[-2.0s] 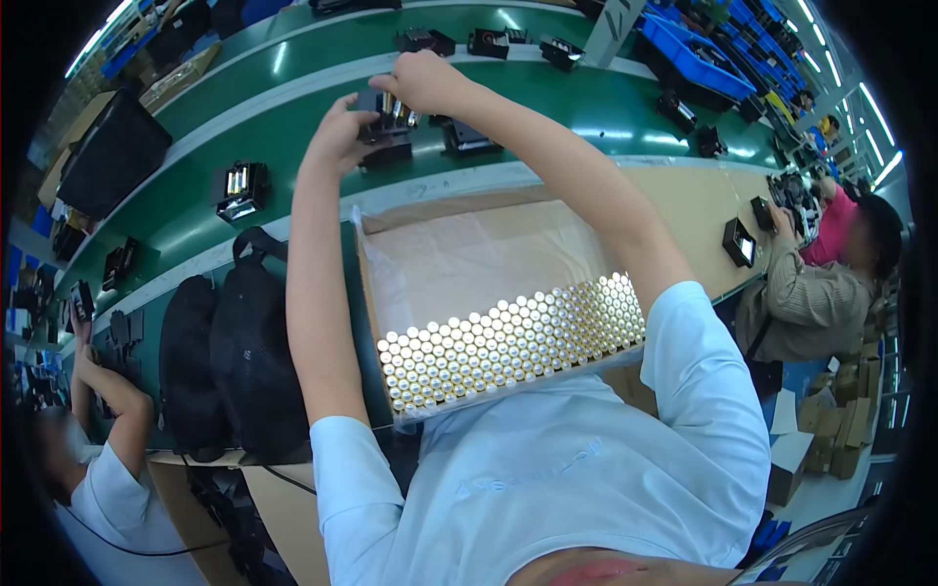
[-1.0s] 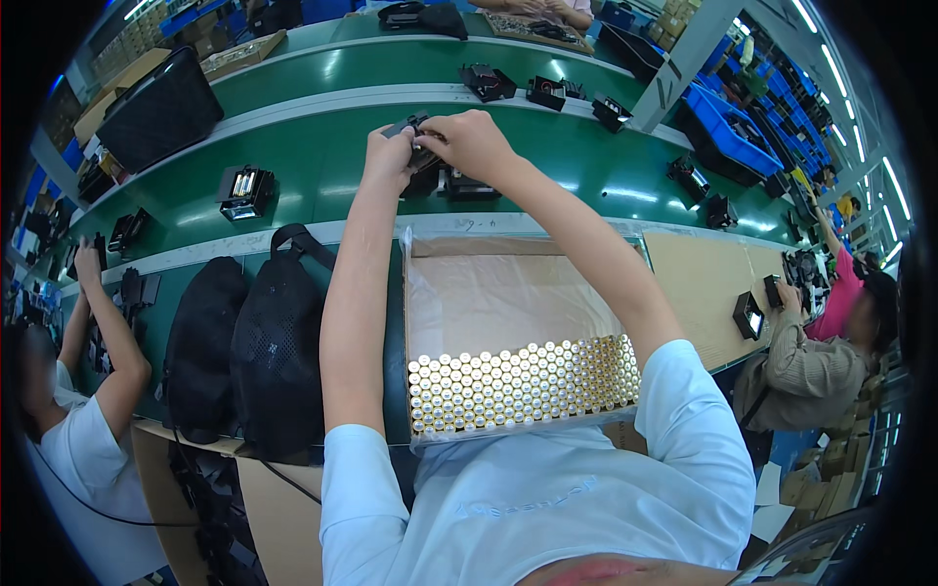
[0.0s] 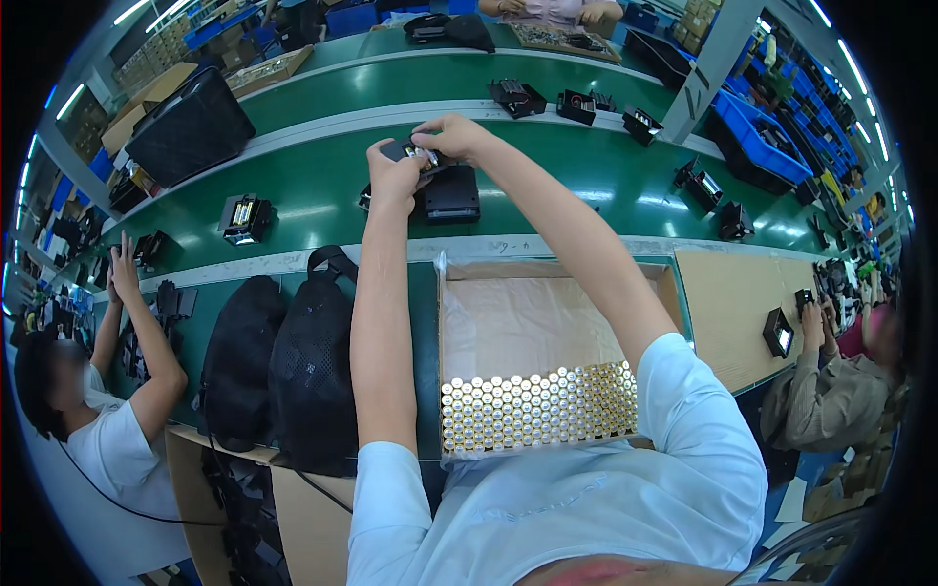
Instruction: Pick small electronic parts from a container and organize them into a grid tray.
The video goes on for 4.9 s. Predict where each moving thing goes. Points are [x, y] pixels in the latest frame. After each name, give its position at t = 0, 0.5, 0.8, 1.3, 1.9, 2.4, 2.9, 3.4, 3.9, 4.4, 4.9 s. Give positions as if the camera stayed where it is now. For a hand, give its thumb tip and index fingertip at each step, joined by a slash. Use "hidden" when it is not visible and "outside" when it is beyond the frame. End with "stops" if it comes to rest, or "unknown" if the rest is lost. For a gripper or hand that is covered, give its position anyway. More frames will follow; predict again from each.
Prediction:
black plastic lamp housing: [407, 167] [376, 170] [350, 191] [201, 238] stops
black plastic lamp housing: [451, 193] [428, 196] [446, 209] [501, 204] [486, 195] [478, 194] [472, 193] [464, 188] [453, 184] [440, 185] [437, 180]
bunch of gold batteries: [419, 152] [375, 152] hidden hidden hidden hidden hidden hidden hidden hidden hidden
bunch of gold batteries: hidden hidden hidden hidden hidden [566, 375] [577, 312] [489, 180] [459, 178] [438, 182] [441, 167]
left hand: [425, 155]/[396, 143] [372, 159]/[340, 144] [375, 166]/[342, 147] [443, 162]/[430, 147] [472, 161]/[466, 155] [464, 155]/[465, 157] [457, 153]/[458, 154] [450, 136]/[456, 144] [441, 142]/[435, 144] [422, 139]/[432, 145] [433, 144]/[428, 139]
right hand: [417, 144]/[420, 148] [427, 180]/[423, 164] [460, 211]/[439, 187] [548, 210]/[526, 198] [575, 350]/[560, 351] [559, 375]/[558, 367] [538, 285]/[550, 289] [467, 150]/[489, 159] [453, 139]/[460, 136] [457, 163]/[463, 156] [440, 133]/[456, 131]

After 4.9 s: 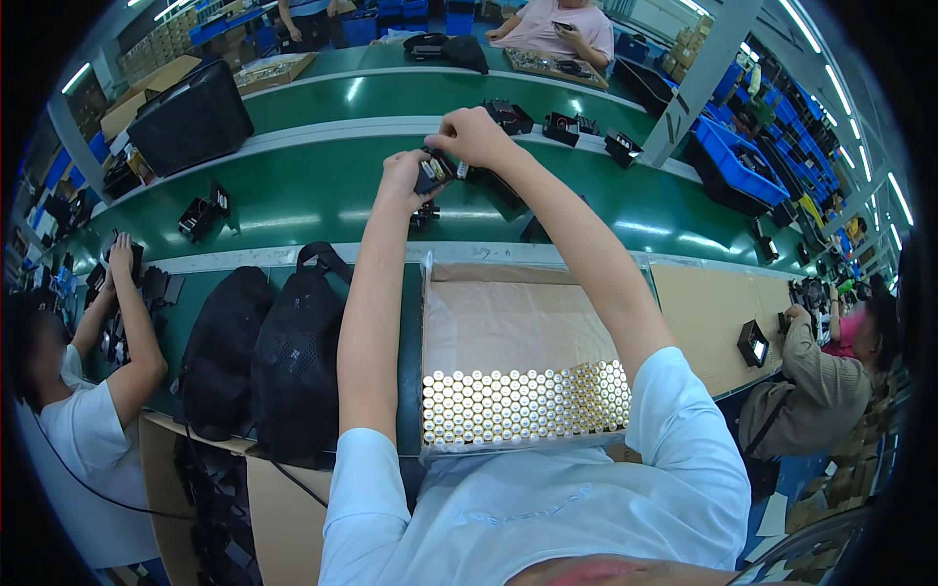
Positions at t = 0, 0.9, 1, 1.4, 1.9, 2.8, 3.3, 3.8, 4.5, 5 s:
black plastic lamp housing: [429, 185] [450, 162] [447, 170] [419, 198] [239, 204] stops
black plastic lamp housing: [501, 193] [501, 193] [501, 193] [501, 193] [501, 189] [604, 214] [568, 213] [521, 207] [492, 198] [483, 198]
black plastic lamp housing: [538, 229] [538, 229] [538, 229] [529, 225] [568, 227] [603, 246] stops
bunch of gold batteries: [437, 168] [425, 162] [419, 165] hidden hidden [238, 204] stops
bunch of gold batteries: hidden hidden hidden hidden hidden hidden [593, 365] [593, 319] [490, 181] [480, 176]
left hand: [425, 155]/[420, 152] [424, 161]/[399, 142] [409, 164]/[387, 146] [386, 149]/[386, 130] [378, 162]/[375, 162] [454, 131]/[446, 137] [482, 166]/[470, 167] [474, 165]/[457, 155] [462, 158]/[465, 161] [460, 161]/[445, 154]
right hand: [432, 145]/[448, 145] [422, 141]/[425, 146] [421, 154]/[427, 149] [483, 241]/[467, 202] [557, 244]/[540, 205] [585, 372]/[572, 367] [578, 380]/[581, 365] [578, 320]/[581, 315] [472, 170]/[489, 180] [476, 169]/[481, 164]

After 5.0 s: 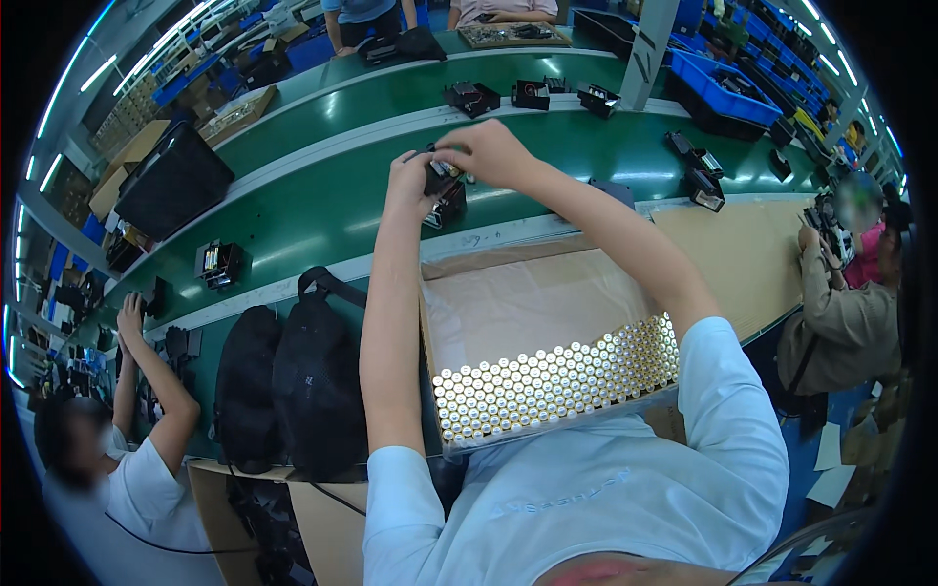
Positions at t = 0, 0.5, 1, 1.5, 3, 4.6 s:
black plastic lamp housing: [444, 190] [442, 184] [430, 176] [427, 178] [358, 209] [358, 209]
black plastic lamp housing: [613, 193] [613, 193] [613, 193] [613, 193] [493, 199] [424, 163]
bunch of gold batteries: [440, 168] [441, 166] [434, 167] [420, 159] [353, 203] [353, 203]
left hand: [429, 154]/[415, 151] [442, 165]/[414, 146] [435, 179]/[409, 151] [418, 169]/[393, 144] [456, 188]/[463, 151] [405, 168]/[386, 149]
right hand: [444, 159]/[449, 153] [432, 141]/[431, 126] [437, 168]/[432, 158] [413, 159]/[415, 156] [489, 194]/[474, 191] [618, 288]/[622, 284]

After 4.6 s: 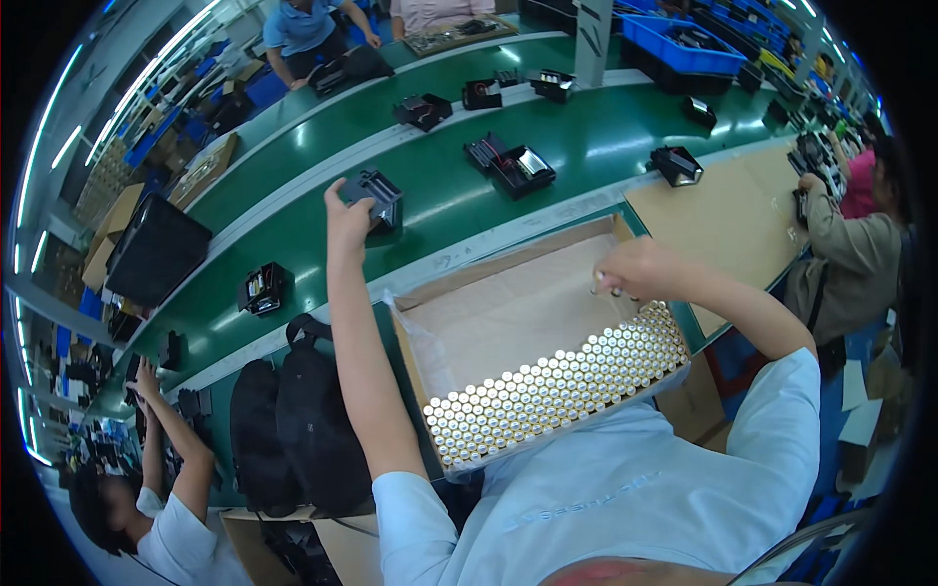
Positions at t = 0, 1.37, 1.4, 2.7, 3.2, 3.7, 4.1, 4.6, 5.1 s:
black plastic lamp housing: [374, 202] [350, 231] [349, 232] [308, 248] [287, 287] stops
black plastic lamp housing: [513, 164] [513, 164] [513, 164] [513, 164] [513, 164] [513, 164] [390, 230] [388, 217] [398, 208]
bunch of gold batteries: [613, 290] [319, 226] [316, 229] [309, 229] [300, 280] stops
left hand: [366, 202]/[345, 186] [331, 201]/[327, 204] [331, 201]/[326, 203] [324, 222]/[291, 218] [368, 221]/[352, 203] [358, 214]/[360, 200] [360, 230]/[360, 210] [359, 197]/[347, 192] [396, 204]/[379, 189]
right hand: [599, 286]/[603, 280] [351, 210]/[364, 202] [350, 208]/[362, 200] [350, 219]/[356, 212] [473, 195]/[461, 192] [624, 306]/[617, 301] [646, 324]/[636, 319] [654, 301]/[639, 298] [657, 325]/[638, 321]

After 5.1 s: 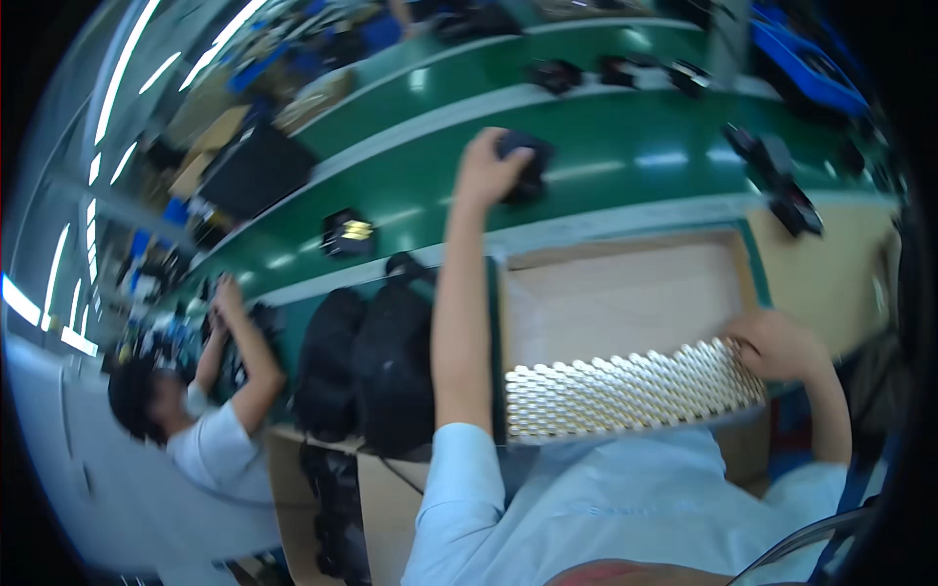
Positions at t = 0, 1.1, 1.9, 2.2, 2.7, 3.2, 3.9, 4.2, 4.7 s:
black plastic lamp housing: [522, 161] [498, 162] [523, 168] [519, 172] [506, 168] [501, 168] [462, 190] [411, 186] [327, 231]
black plastic lamp housing: [759, 151] [759, 151] [759, 151] [759, 151] [759, 151] [759, 151] [596, 163] [557, 169] [564, 160]
bunch of gold batteries: [733, 347] [736, 318] [521, 148] [508, 155] [506, 148] [499, 150] [439, 173] [416, 184] [317, 224]
left hand: [517, 158]/[502, 140] [492, 148]/[475, 133] [493, 127]/[506, 129] [489, 136]/[478, 137] [494, 135]/[472, 132] [502, 145]/[474, 128] [437, 165]/[417, 144] [468, 152]/[458, 127] [520, 146]/[528, 113]
right hand: [745, 348]/[728, 338] [734, 316]/[744, 311] [500, 129]/[532, 135] [506, 150]/[527, 149] [504, 128]/[509, 126] [490, 123]/[497, 115] [575, 159]/[574, 144] [554, 160]/[552, 157] [565, 145]/[556, 138]

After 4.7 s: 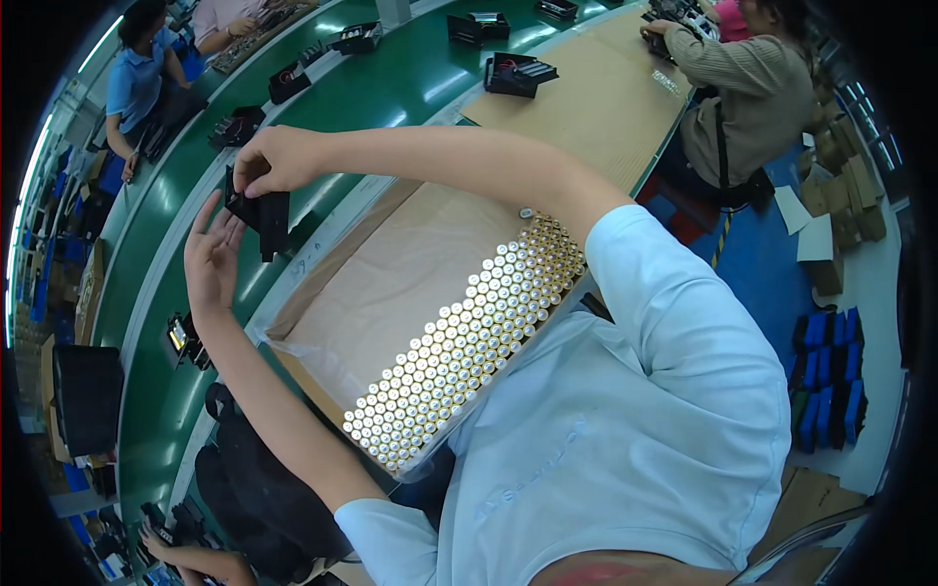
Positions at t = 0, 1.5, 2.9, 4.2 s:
black plastic lamp housing: [261, 212] [312, 219] [204, 268] [225, 269]
bunch of gold batteries: hidden [541, 226] [250, 206] [205, 245]
left hand: [225, 228]/[219, 192] [283, 223]/[276, 222] [239, 211]/[230, 197] [204, 242]/[191, 246]
right hand: [256, 198]/[245, 198] [557, 217]/[535, 221] [234, 203]/[256, 193] [530, 231]/[521, 236]

